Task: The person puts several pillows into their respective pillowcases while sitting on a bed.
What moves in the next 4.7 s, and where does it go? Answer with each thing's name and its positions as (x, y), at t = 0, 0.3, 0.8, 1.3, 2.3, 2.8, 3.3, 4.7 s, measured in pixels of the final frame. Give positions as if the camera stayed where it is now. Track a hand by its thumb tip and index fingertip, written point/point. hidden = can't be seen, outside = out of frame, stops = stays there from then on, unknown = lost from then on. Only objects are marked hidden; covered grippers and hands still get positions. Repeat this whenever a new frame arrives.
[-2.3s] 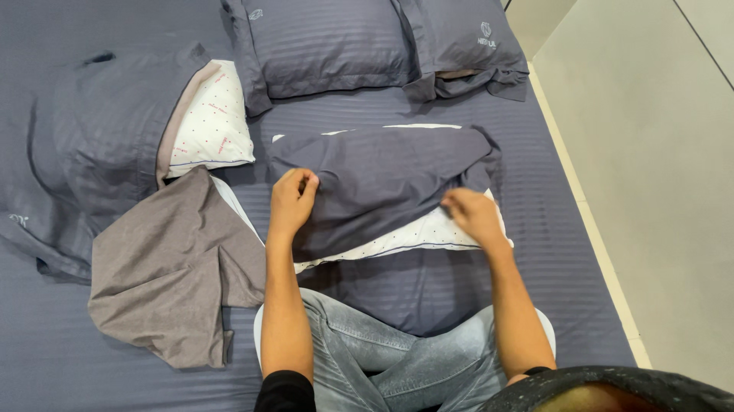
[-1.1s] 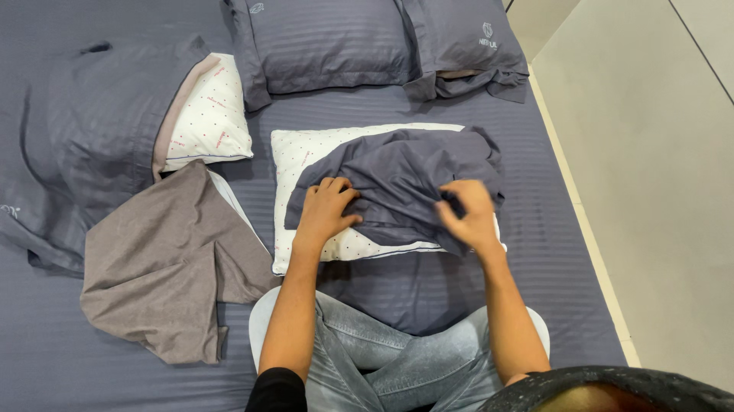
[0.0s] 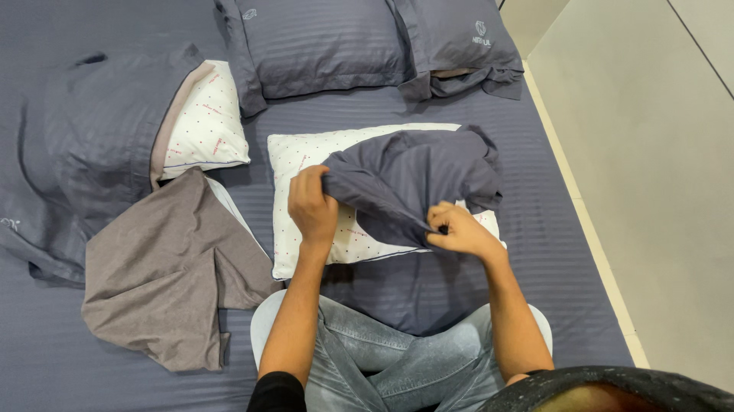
white dotted pillow: (361, 212) (361, 212) (361, 212) (361, 212) (385, 238) (428, 375) (421, 331) (421, 331)
dark gray striped pillowcase: (415, 183) (425, 174) (439, 181) (424, 186) (458, 181) (443, 201) (430, 190) (350, 152)
left hand: (325, 193)/(333, 177) (383, 216)/(391, 197) (402, 206)/(383, 168) (347, 178)/(344, 170) (318, 216)/(324, 226) (380, 327)/(365, 299) (350, 167)/(352, 145) (309, 181)/(303, 177)
right hand: (425, 237)/(437, 230) (407, 224)/(407, 197) (478, 187)/(454, 184) (458, 207)/(446, 194) (483, 182)/(485, 175) (472, 183)/(474, 182) (469, 211)/(473, 194) (433, 192)/(432, 186)

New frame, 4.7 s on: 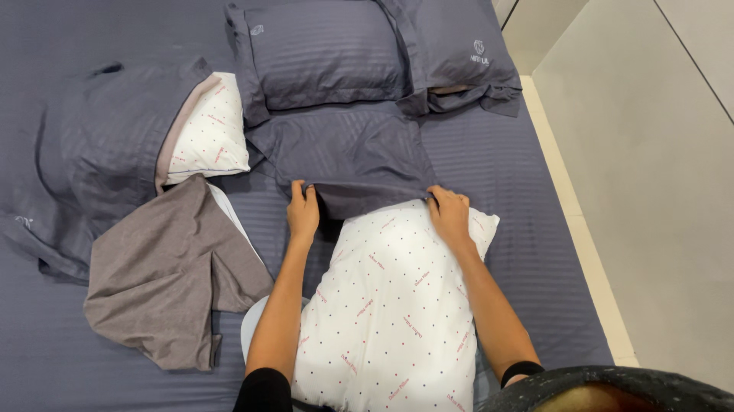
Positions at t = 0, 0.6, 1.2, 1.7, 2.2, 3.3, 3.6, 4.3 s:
dark gray striped pillowcase: (350, 158) (381, 200) (388, 198) (366, 188) (383, 24) (375, 90) (425, 101) (418, 148)
left hand: (310, 185)/(305, 181) (425, 202)/(427, 180) (323, 219)/(318, 216) (296, 136)/(296, 135) unknown
right hand: (430, 199)/(429, 193) (451, 190)/(451, 192) (460, 195)/(461, 186) (431, 205)/(444, 177) (531, 31)/(542, 47) (515, 67)/(522, 69) (540, 107)/(545, 109) (397, 207)/(419, 186)

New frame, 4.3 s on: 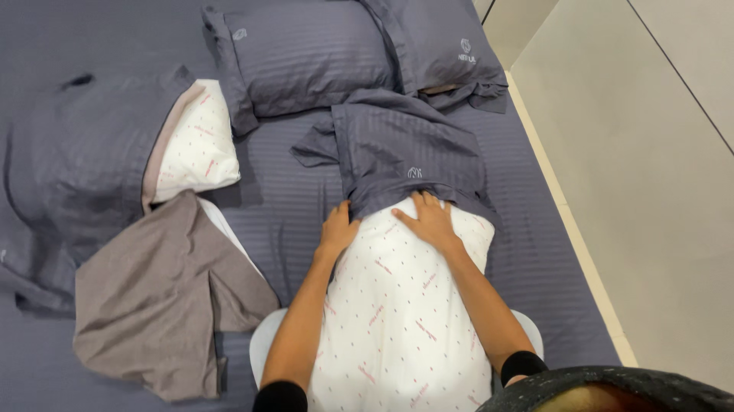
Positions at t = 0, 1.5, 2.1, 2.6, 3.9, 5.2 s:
white dotted pillow: (401, 309) (396, 289) (396, 298) (392, 301) stops
dark gray striped pillowcase: (407, 154) (377, 149) (382, 148) (381, 154) (381, 149) (368, 152)
left hand: (360, 219)/(346, 199) (309, 195)/(314, 184) (331, 222)/(327, 200) (333, 190)/(330, 187) (358, 195)/(340, 208) (347, 200)/(345, 188)
right hand: (391, 216)/(412, 193) (408, 272)/(412, 221) (405, 207)/(406, 205) (376, 240)/(378, 226) (421, 177)/(425, 172) (441, 195)/(443, 190)

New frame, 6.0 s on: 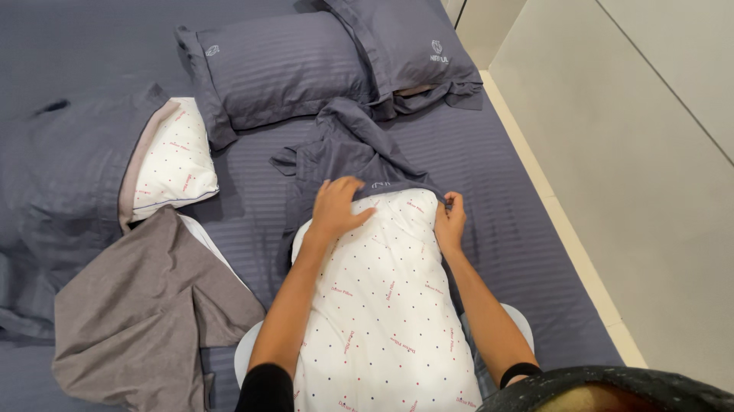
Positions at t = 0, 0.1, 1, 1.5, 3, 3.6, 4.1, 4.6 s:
dark gray striped pillowcase: (350, 157) (348, 155) (349, 168) (341, 173) (347, 182) (345, 179) (351, 182) (347, 188)
left hand: (369, 211)/(357, 186) (391, 208)/(377, 174) (304, 205)/(304, 203) (270, 233)/(271, 226) (289, 249)/(287, 241) (284, 272)/(282, 260) (300, 241)/(300, 236) (304, 244)/(298, 230)
right hand: (440, 203)/(443, 197) (439, 203)/(443, 197) (418, 226)/(418, 218) (403, 232)/(403, 226) (409, 238)/(408, 231) (392, 226)/(384, 217) (363, 241)/(359, 225) (343, 259)/(338, 245)

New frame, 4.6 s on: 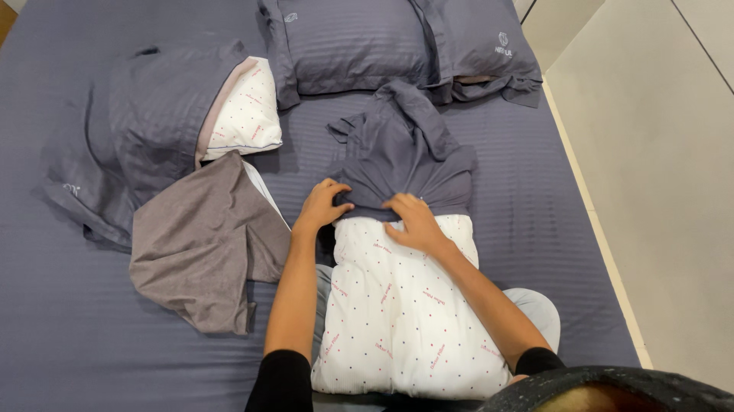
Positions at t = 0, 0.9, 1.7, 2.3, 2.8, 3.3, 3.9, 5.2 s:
dark gray striped pillowcase: (404, 158) (404, 160) (402, 164) (403, 167) (402, 160) (374, 146) outside (140, 240)
taupe pillowcase with white lining: (206, 243) (206, 243) (206, 243) (206, 243) (206, 243) (206, 243) (206, 243) (262, 213)
left hand: (353, 205)/(349, 192) (342, 202)/(340, 193) (354, 195)/(355, 194) (344, 193)/(335, 181) (344, 179)/(335, 180) (304, 141)/(307, 156) outside (204, 187)/(192, 185)
right hand: (389, 224)/(386, 210) (379, 215)/(384, 203) (444, 212)/(448, 204) (461, 211)/(467, 212) (472, 193)/(474, 199) (437, 94)/(439, 98) (258, 219)/(263, 191) (354, 138)/(357, 134)

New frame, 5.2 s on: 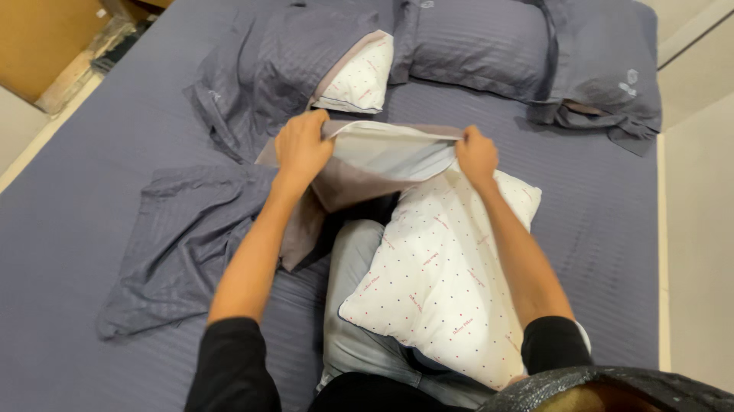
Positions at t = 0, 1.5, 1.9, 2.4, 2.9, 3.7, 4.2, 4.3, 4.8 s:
white dotted pillow: (453, 275) (393, 138) (409, 191) (407, 178) (395, 119) (464, 194) (456, 196) stops
taupe pillowcase with white lining: (361, 172) (404, 57) (410, 134) (409, 134) (402, 73) (420, 129) (396, 58) (406, 6) (375, 68)
left hand: (332, 130)/(324, 125) (345, 81)/(335, 52) (369, 152)/(350, 125) (370, 163)/(348, 126) (362, 90)/(342, 77) (370, 175)/(362, 183) (305, 43)/(295, 33) outside (343, 129)/(335, 122)
right hand: (460, 138)/(464, 136) (441, 103)/(452, 89) (441, 155)/(451, 144) (432, 141)/(441, 130) (434, 112)/(440, 105) (474, 154)/(477, 149) (454, 31)/(447, 30) outside (452, 77)/(451, 62)

